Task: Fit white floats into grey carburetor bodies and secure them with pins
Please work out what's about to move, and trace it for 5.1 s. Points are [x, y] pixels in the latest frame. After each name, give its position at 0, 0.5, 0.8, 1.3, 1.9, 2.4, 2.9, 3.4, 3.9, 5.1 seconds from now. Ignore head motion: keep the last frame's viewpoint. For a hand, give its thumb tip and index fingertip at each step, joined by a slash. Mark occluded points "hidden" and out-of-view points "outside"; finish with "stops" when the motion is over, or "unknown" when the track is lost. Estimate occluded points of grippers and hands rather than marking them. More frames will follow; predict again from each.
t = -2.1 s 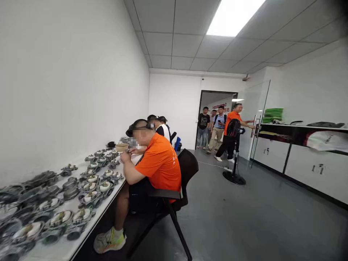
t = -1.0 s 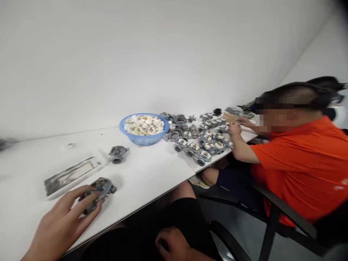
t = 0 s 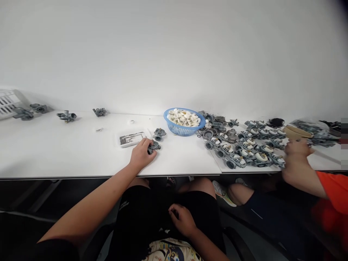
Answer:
grey carburetor body: [153, 147] [166, 145] [164, 144] [165, 143] [167, 144] [167, 145] [165, 143] [165, 143] [163, 144] [166, 145]
white plastic float: hidden hidden hidden hidden hidden hidden hidden [188, 112] [166, 136] [166, 136]
left hand: [153, 150]/[153, 146] [165, 149]/[164, 143] [166, 148]/[161, 140] [167, 147]/[163, 139] [168, 148]/[166, 141] [170, 149]/[169, 142] [167, 146]/[164, 142] [164, 142]/[163, 142] [164, 144]/[162, 134] [164, 141]/[164, 138]
right hand: [171, 212]/[169, 213] [169, 212]/[166, 213] [169, 213]/[167, 213] [169, 213]/[166, 213] [169, 206]/[167, 208] [189, 123]/[188, 123] [184, 119]/[183, 115] [186, 114]/[188, 113] [161, 139]/[167, 136] [167, 136]/[165, 132]

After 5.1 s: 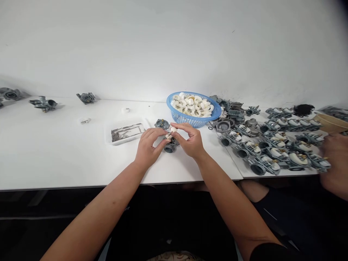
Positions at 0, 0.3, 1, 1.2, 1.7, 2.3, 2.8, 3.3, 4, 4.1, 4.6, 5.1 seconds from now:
white plastic float: [171, 133] [179, 128] [173, 139] [162, 133] [171, 129] [172, 136] stops
left hand: [168, 139]/[167, 135] [170, 140]/[168, 130] [168, 139]/[173, 136] [159, 129]/[163, 126] [167, 125]/[169, 116] [175, 143]/[173, 128] [177, 148]/[173, 131] [174, 141]/[172, 131] [174, 142]/[172, 133] [173, 142]/[174, 133] [174, 144]/[174, 135] [174, 145]/[173, 135]
right hand: [172, 133]/[169, 126] [175, 128]/[176, 122] [171, 137]/[169, 132] [175, 140]/[170, 125] [172, 132]/[171, 127] [175, 140]/[172, 133] [176, 142]/[175, 135] [176, 142]/[174, 131] [171, 153]/[168, 135] stops

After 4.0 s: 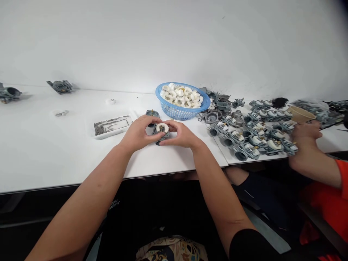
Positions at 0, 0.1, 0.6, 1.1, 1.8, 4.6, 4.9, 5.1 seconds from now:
right hand: [160, 144]/[158, 126] [160, 144]/[157, 126] [162, 145]/[157, 125] [163, 145]/[158, 124] [163, 144]/[160, 122] [131, 129]/[130, 128] [112, 120]/[121, 123] [120, 108]/[127, 115]

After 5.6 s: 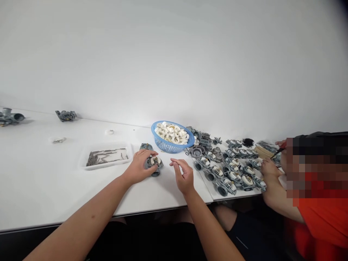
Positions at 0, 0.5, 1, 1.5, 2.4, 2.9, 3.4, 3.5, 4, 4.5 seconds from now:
thin metal pin: [171, 162] [166, 166] [164, 170] [164, 165] [161, 166] stops
right hand: [174, 165]/[169, 162] [168, 165]/[164, 167] [165, 170]/[165, 168] [166, 165]/[169, 165] [163, 166]/[168, 165] stops

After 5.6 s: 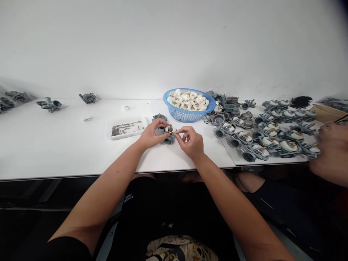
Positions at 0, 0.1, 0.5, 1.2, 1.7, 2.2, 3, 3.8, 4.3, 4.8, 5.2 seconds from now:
grey carburetor body: [168, 134] [168, 134] [167, 134] [166, 133] [166, 133] [166, 133] [169, 133] [172, 136] [176, 134] [191, 127] [204, 127]
white plastic float: [169, 129] [169, 129] [168, 129] [168, 128] [167, 128] [167, 127] [170, 128] [173, 132] [177, 131] [193, 123] [206, 124]
left hand: [170, 134]/[167, 126] [170, 135]/[166, 123] [169, 134]/[164, 123] [169, 133]/[164, 124] [169, 133]/[165, 125] [169, 133]/[167, 125] [169, 134]/[167, 125] [172, 135]/[172, 128] [173, 136]/[172, 126] [174, 137]/[172, 129] [172, 137]/[171, 131]
right hand: [177, 134]/[178, 133] [177, 135]/[179, 132] [176, 133]/[175, 133] [175, 134]/[177, 132] [176, 132]/[177, 132] [174, 131]/[174, 133] [166, 143]/[173, 127] [166, 144]/[176, 129] [169, 143]/[179, 128] [183, 131]/[199, 121] [195, 129]/[212, 124]

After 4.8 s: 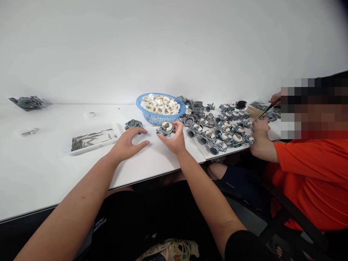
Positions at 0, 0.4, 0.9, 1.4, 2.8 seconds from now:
grey carburetor body: [166, 130] [178, 128] [181, 136] [189, 138] [193, 138]
white plastic float: [167, 126] [179, 126] [182, 133] [190, 136] [194, 136]
right hand: [159, 134]/[173, 124] [170, 131]/[184, 125] [174, 138]/[186, 131] [181, 140]/[198, 134] [185, 140]/[199, 137]

